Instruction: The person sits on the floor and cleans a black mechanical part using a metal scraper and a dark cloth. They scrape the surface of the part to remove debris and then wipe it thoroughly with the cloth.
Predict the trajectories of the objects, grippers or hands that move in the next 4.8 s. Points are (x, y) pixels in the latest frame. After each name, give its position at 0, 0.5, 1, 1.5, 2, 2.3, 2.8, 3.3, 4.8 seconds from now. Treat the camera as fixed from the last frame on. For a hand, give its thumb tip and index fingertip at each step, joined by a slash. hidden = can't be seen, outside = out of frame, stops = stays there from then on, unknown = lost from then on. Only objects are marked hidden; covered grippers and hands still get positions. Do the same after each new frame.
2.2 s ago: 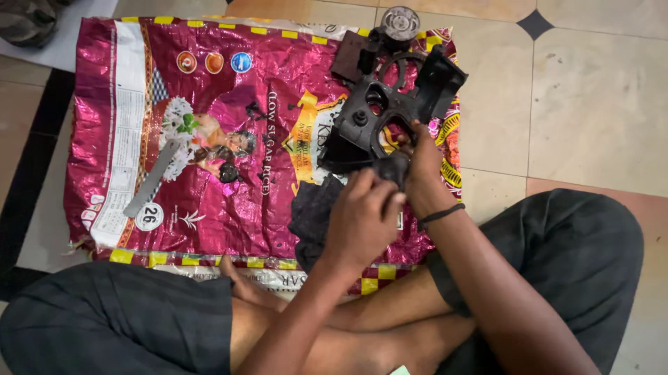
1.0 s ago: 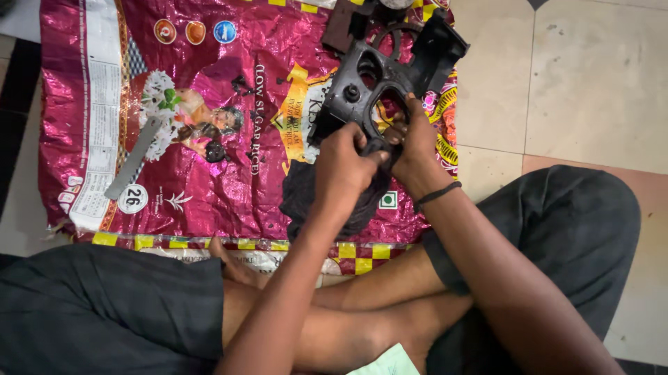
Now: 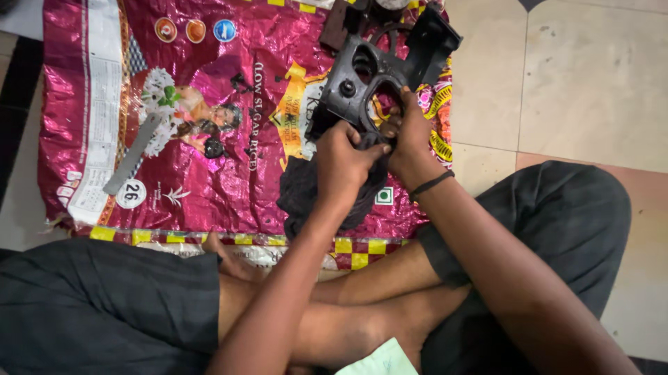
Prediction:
black mechanical part: (382, 78) (383, 75) (380, 77) (379, 80) (376, 79) (382, 83) (385, 79) (378, 81) (348, 100)
dark cloth: (326, 192) (328, 189) (327, 191) (329, 194) (324, 193) (332, 193) (319, 183) (307, 193) (260, 154)
pink rice sack: (246, 123) (246, 123) (246, 123) (246, 123) (246, 123) (246, 123) (246, 123) (246, 123) (255, 107)
left hand: (385, 151)/(354, 149) (383, 147)/(353, 146) (381, 150)/(355, 148) (375, 153)/(358, 147) (371, 155)/(353, 151) (329, 145)/(312, 140) (332, 165)/(338, 147) (348, 178)/(353, 143) (274, 154)/(238, 118)
right hand: (406, 90)/(400, 108) (408, 85)/(401, 109) (406, 86)/(399, 109) (407, 86)/(398, 111) (404, 87)/(395, 111) (407, 88)/(400, 108) (406, 89)/(401, 108) (403, 88)/(399, 109) (374, 108)/(366, 123)

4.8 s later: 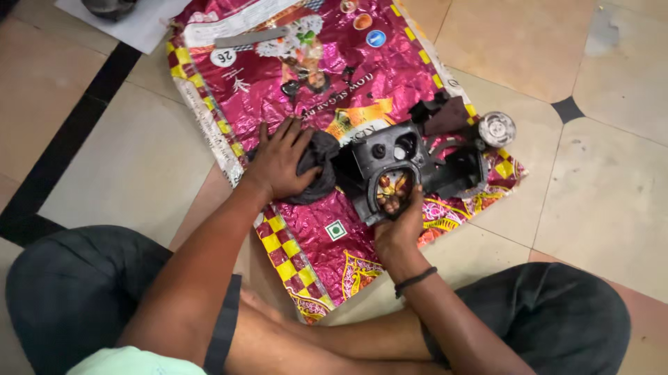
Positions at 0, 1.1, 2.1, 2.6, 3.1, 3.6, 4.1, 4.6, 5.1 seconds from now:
black mechanical part: (405, 169) (430, 155) (443, 153) (451, 156) (454, 157) (450, 160) (459, 166) (469, 175) (458, 168)
dark cloth: (308, 167) (341, 209) (316, 201) (315, 208) (320, 217) (322, 222) (336, 231) (355, 242) (337, 228)
pink rice sack: (329, 130) (308, 139) (323, 128) stops
left hand: (319, 174)/(310, 130) (360, 221)/(327, 176) (367, 208)/(381, 183) (364, 214)/(376, 193) (364, 211)/(381, 188) (352, 200)/(366, 172) (363, 212)/(387, 189) (417, 217)/(416, 200) (412, 239)/(415, 224)
right hand: (422, 188)/(408, 196) (456, 162)/(444, 177) (465, 173)/(450, 186) (474, 176)/(456, 192) (476, 176)/(459, 194) (475, 177)/(457, 194) (483, 183)/(464, 199) (486, 203)/(466, 206) (483, 201)/(455, 204)

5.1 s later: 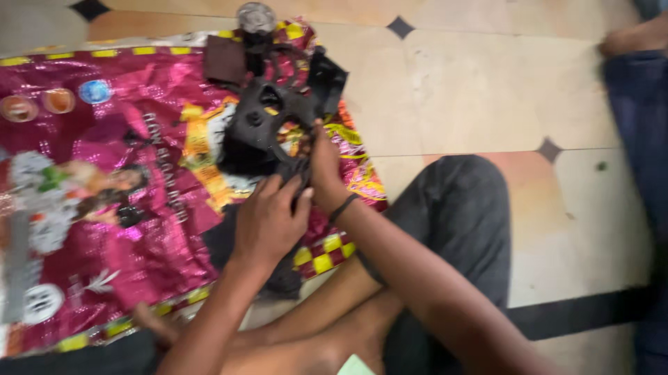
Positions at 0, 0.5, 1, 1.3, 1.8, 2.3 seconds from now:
black mechanical part: (282, 115) (280, 125) (257, 124) (267, 132) (264, 130) (278, 122)
dark cloth: (250, 245) (278, 243) (261, 233) (272, 241) (304, 205) (297, 212)
left hand: (307, 193)/(298, 181) (288, 193)/(290, 176) (262, 168)/(258, 161) (224, 141)/(203, 115) (218, 137)/(213, 125) (232, 129)/(229, 128)
right hand: (319, 121)/(306, 140) (305, 138)/(297, 147) (282, 182)/(279, 187) (298, 186)/(311, 189) (318, 135)/(313, 151) (297, 188)/(305, 168)

